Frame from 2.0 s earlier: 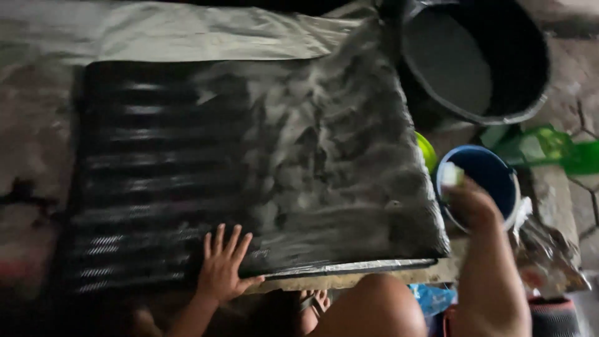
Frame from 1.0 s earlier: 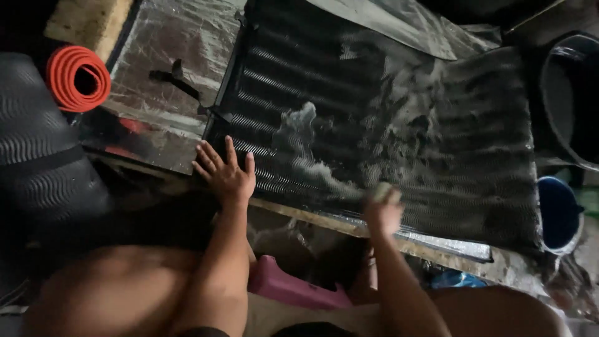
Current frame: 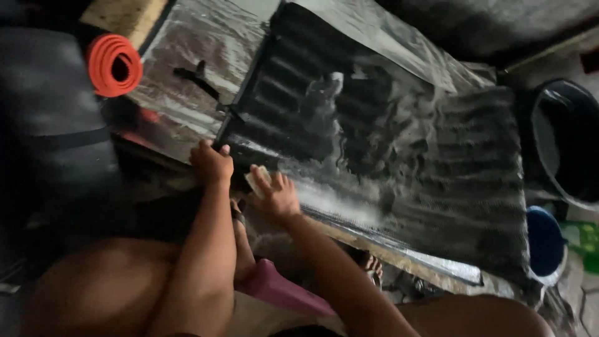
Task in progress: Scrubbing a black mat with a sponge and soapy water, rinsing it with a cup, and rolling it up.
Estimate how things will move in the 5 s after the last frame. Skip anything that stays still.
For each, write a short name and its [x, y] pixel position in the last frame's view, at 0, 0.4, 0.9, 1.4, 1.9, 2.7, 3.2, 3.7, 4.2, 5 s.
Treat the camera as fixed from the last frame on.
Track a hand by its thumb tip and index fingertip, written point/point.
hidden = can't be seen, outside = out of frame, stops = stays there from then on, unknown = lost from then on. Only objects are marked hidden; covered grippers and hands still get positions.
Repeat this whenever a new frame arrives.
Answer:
green and white scrubbing sponge: [258, 181] [294, 165] [225, 145] [211, 147] [216, 155] [241, 162] [304, 161] [384, 193] [251, 186] [305, 159]
left hand: [225, 148]/[211, 144] [223, 154]/[212, 149] [217, 152]/[213, 150] [209, 148]/[209, 157] [210, 154]/[213, 150] [217, 151]/[217, 152] [213, 150]/[214, 152] [213, 147]/[212, 149] [214, 148]/[214, 148] [236, 141]/[229, 139]
right hand: [255, 195]/[257, 169] [286, 178]/[293, 158] [231, 153]/[224, 138] [213, 155]/[207, 137] [218, 167]/[210, 137] [242, 171]/[237, 143] [294, 175]/[305, 160] [364, 198]/[378, 187] [255, 206]/[243, 186] [298, 163]/[303, 147]

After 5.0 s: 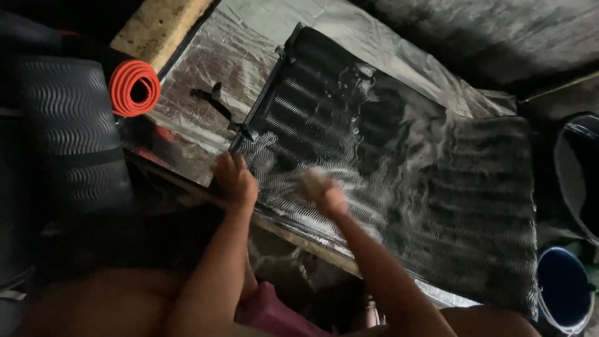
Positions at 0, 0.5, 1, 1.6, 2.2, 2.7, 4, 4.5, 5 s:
green and white scrubbing sponge: [312, 183] [291, 166] [250, 135] [260, 130] [286, 123] [295, 179] [355, 188] [281, 171] [406, 243]
left hand: [242, 163]/[235, 160] [259, 154]/[240, 139] [259, 153]/[242, 138] [257, 151]/[244, 142] [259, 150]/[245, 141] [259, 153]/[245, 139] [262, 154]/[249, 139] [258, 158]/[246, 144] [260, 166]/[242, 153]
right hand: [304, 186]/[310, 170] [287, 175]/[282, 153] [250, 146]/[249, 127] [265, 134]/[268, 126] [293, 136]/[285, 135] [294, 187]/[286, 167] [365, 194]/[351, 180] [273, 182]/[280, 156] [388, 237]/[408, 231]

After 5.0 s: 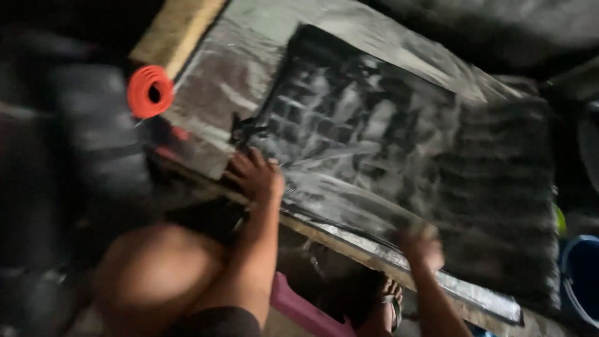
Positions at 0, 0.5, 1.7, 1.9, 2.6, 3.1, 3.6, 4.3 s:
black ribbed mat: [398, 164] [398, 164] [398, 164] [398, 164] [398, 164] [398, 164] [398, 164] [373, 155]
green and white scrubbing sponge: [421, 234] [360, 220] [251, 187] [286, 204] [224, 156] [223, 144] [328, 217] [406, 240]
left hand: [271, 161]/[254, 150] [260, 174]/[221, 167] [242, 168]/[242, 174] [241, 167]/[237, 174] [203, 167]/[228, 180] [197, 171]/[226, 177] [235, 165]/[234, 174] [295, 194]/[280, 191]
right hand: [403, 229]/[424, 222] [357, 228]/[346, 212] [248, 205]/[243, 183] [291, 223]/[277, 216] [219, 173]/[218, 161] [211, 161]/[211, 140] [329, 229]/[313, 212] [395, 240]/[397, 215]

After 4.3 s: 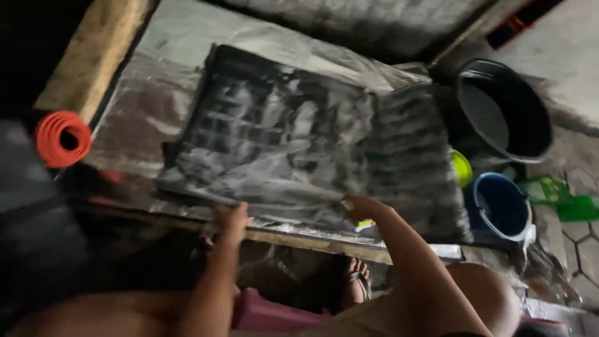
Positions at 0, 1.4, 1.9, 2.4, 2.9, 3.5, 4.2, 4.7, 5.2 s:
black ribbed mat: [314, 150] [297, 148] stops
green and white scrubbing sponge: [358, 215] [488, 159] [287, 131] [243, 122] [214, 127] [188, 98] [210, 77] [212, 105] [241, 115]
left hand: [247, 202]/[233, 204] [259, 150]/[235, 132] [263, 139]/[239, 125] [261, 135]/[233, 119] [259, 132]/[233, 122] stops
right hand: [349, 218]/[346, 196] [483, 165]/[483, 168] [291, 133]/[283, 113] [245, 132]/[234, 113] [223, 132]/[210, 117] [190, 106]/[176, 89] [215, 102]/[207, 93] [221, 114]/[209, 100] [249, 122]/[237, 108]

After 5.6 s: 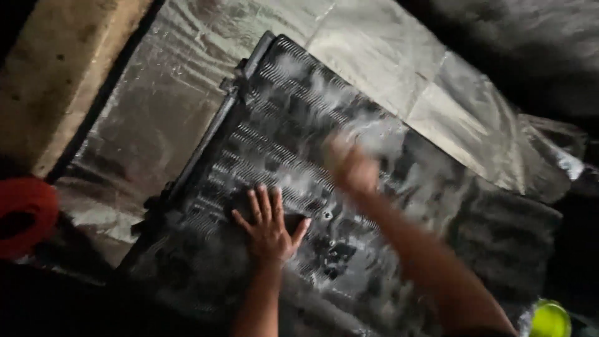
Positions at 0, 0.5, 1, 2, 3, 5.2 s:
green and white scrubbing sponge: [337, 150] [391, 158] [429, 151] outside outside [435, 213]
left hand: [307, 218]/[277, 188] [308, 217]/[278, 187] [307, 217]/[278, 188] [309, 285]/[293, 258] [338, 321]/[325, 298] [351, 332]/[342, 302]
right hand: [337, 164]/[342, 148] [386, 162]/[385, 148] [410, 161]/[430, 138] outside outside [423, 229]/[429, 207]

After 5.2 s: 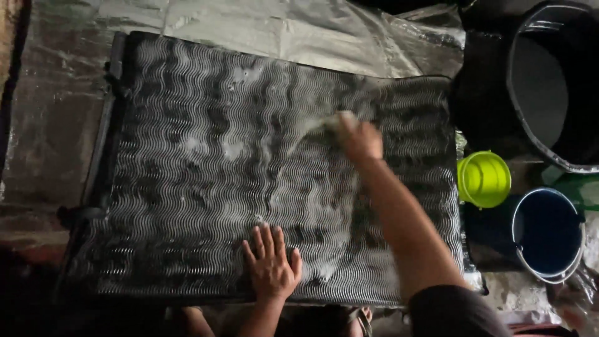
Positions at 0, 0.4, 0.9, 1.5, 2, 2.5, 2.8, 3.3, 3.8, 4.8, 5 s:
green and white scrubbing sponge: [344, 123] [358, 217] [457, 202] [463, 248] [467, 254] [470, 260] [470, 260] [470, 260] [470, 260] hidden hidden
lime green plastic cup: [484, 179] [484, 179] [484, 179] [484, 179] [485, 193] [591, 158] [588, 130] [526, 113] [567, 144] [215, 246] [270, 263]
left hand: [297, 248]/[278, 225] [297, 249]/[278, 227] [295, 252]/[279, 231] [347, 321]/[349, 276] [325, 293]/[348, 273] [329, 297]/[354, 269] [334, 301]/[353, 268] [334, 302]/[354, 270] [340, 303]/[349, 271] [125, 242]/[81, 245] [166, 254]/[128, 246]
right hand: [341, 141]/[337, 120] [358, 229]/[356, 207] [445, 219]/[453, 192] [470, 255]/[477, 243] [468, 205]/[467, 206] outside/[597, 195] [598, 157]/outside [531, 129]/[531, 124] [586, 177]/[597, 176] [239, 241]/[234, 231] [266, 247]/[266, 241]

